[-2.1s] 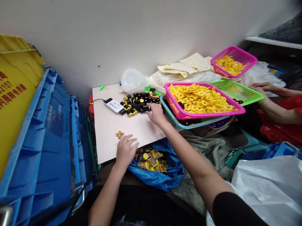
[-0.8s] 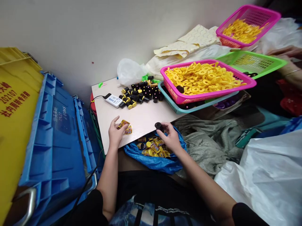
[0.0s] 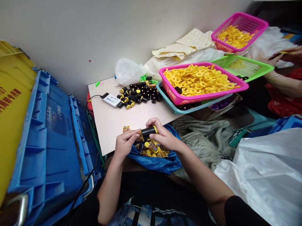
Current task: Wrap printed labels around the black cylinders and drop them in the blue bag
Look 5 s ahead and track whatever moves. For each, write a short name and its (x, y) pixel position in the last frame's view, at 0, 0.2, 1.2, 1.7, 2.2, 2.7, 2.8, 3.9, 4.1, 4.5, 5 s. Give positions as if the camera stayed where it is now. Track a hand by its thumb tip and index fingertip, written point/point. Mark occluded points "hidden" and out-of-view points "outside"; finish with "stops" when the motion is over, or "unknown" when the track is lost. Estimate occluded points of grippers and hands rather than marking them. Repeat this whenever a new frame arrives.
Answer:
black cylinder with yellow cap: (149, 131) (149, 132) (149, 135) (140, 129) (132, 127) (128, 125) (129, 127) (162, 143) hidden hidden hidden
yellow printed label: (140, 134) (140, 135) (145, 136) (137, 130) (129, 128) (126, 126) (126, 127) (159, 143) hidden hidden hidden
yellow printed label: hidden hidden hidden hidden hidden hidden hidden hidden hidden (124, 130) (120, 124)
left hand: (139, 134)/(140, 130) (140, 134)/(141, 130) (149, 136)/(147, 131) (142, 129)/(140, 125) (130, 125)/(131, 124) (127, 125)/(128, 123) (127, 124)/(128, 122) (168, 145)/(166, 139) (141, 132)/(141, 128) (126, 131)/(124, 129) (120, 125)/(120, 123)
right hand: (151, 136)/(148, 127) (152, 137)/(147, 128) (153, 136)/(151, 130) (149, 127)/(147, 127) (146, 96)/(142, 92) (150, 91)/(149, 85) (149, 98)/(148, 95) (166, 143)/(160, 136) (166, 133)/(163, 131) (146, 107)/(145, 107) (139, 102)/(139, 100)

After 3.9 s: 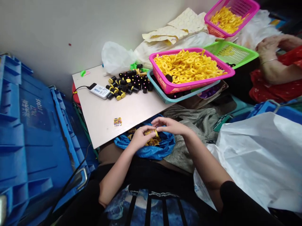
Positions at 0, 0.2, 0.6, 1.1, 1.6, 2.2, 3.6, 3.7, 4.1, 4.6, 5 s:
black cylinder with yellow cap: hidden hidden hidden hidden (133, 93) (132, 119) hidden hidden hidden hidden hidden
yellow printed label: hidden hidden (115, 123) (110, 117) (111, 118) (125, 121) hidden hidden hidden hidden hidden
black cylinder with yellow cap: hidden hidden hidden hidden hidden hidden (129, 91) (129, 91) (134, 98) (138, 108) (138, 113)
yellow printed label: hidden hidden hidden hidden hidden hidden hidden hidden (113, 121) (113, 122) (102, 119)
left hand: (158, 135)/(156, 129) (131, 124)/(132, 120) (117, 124)/(115, 122) (109, 118)/(110, 115) (109, 117)/(109, 117) (124, 122)/(124, 118) (114, 121)/(113, 119) (114, 121)/(115, 121) (114, 121)/(114, 120) (112, 118)/(112, 116) (106, 117)/(103, 113)
right hand: (156, 133)/(150, 126) (157, 124)/(154, 122) (136, 97)/(135, 98) (130, 94)/(130, 91) (131, 96)/(130, 89) (134, 121)/(133, 114) (128, 93)/(128, 89) (129, 95)/(128, 90) (135, 102)/(135, 91) (137, 104)/(139, 102) (137, 108)/(137, 107)

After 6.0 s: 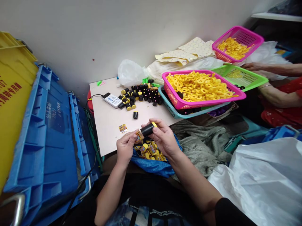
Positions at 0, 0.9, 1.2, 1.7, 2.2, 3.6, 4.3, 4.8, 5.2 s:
black cylinder with yellow cap: (148, 129) (140, 139) (141, 140) hidden hidden hidden hidden hidden hidden
black cylinder with yellow cap: (135, 115) (135, 115) (135, 115) (135, 115) (143, 127) (148, 125) (147, 136) (149, 135) (152, 131)
yellow printed label: (123, 128) (123, 128) (123, 128) (122, 127) (128, 129) (135, 134) (138, 134) (140, 134) (144, 137)
left hand: (136, 135)/(138, 131) (147, 143)/(143, 135) (147, 144)/(144, 135) (123, 128)/(119, 124) (127, 127)/(123, 123) (132, 129)/(132, 128) (133, 129)/(134, 132) (136, 132)/(134, 134) (133, 130)/(136, 130)
right hand: (153, 127)/(150, 120) (146, 135)/(136, 133) (146, 138)/(139, 135) (135, 111)/(138, 109) (136, 126)/(136, 126) (151, 121)/(149, 118) (136, 135)/(140, 139) (139, 134)/(140, 136) (140, 130)/(143, 134)

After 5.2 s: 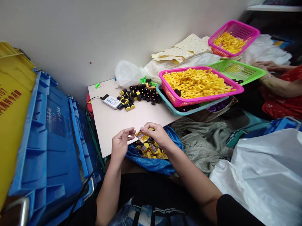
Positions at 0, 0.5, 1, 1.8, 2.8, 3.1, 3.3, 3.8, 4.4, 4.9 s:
black cylinder with yellow cap: (151, 130) (152, 124) (145, 134) (151, 140) hidden hidden hidden hidden hidden hidden
yellow printed label: (142, 136) (139, 132) (138, 136) (147, 140) hidden hidden hidden hidden hidden hidden
blue woven bag: (154, 154) (154, 154) (154, 154) (154, 154) (167, 156) (188, 165) (198, 185) (157, 146) (166, 157) (166, 157)
left hand: (131, 130)/(135, 130) (136, 131)/(137, 133) (142, 137)/(140, 129) (153, 141)/(150, 135) (138, 159)/(137, 164) (137, 174)/(139, 169) (122, 185)/(130, 176) (150, 154)/(149, 152) (128, 128)/(130, 133) (133, 131)/(135, 136)
right hand: (139, 130)/(142, 133) (155, 128)/(152, 116) (149, 136)/(142, 126) (153, 135)/(142, 131) (206, 136)/(201, 133) (275, 139)/(256, 133) outside (174, 140)/(170, 131) (144, 92)/(143, 91) (150, 85)/(149, 83)

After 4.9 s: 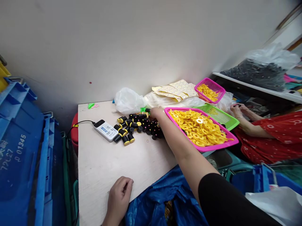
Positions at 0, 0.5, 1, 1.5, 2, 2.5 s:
stack of yellow printed labels: hidden (132, 172) (130, 181) (131, 176) (137, 159) (134, 160)
left hand: (131, 181)/(133, 187) (131, 172)/(132, 164) (134, 183)/(132, 175) (133, 175)/(129, 171) (139, 167)/(137, 159) (135, 167)/(132, 150)
right hand: (151, 116)/(151, 114) (134, 167)/(137, 163) (132, 174)/(133, 172) (138, 114)/(136, 108) (152, 169)/(149, 166) (141, 162)/(138, 157)

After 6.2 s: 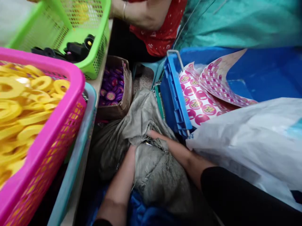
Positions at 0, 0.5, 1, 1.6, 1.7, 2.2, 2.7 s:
handful of black and yellow cylinders: hidden (130, 145) hidden outside outside outside outside

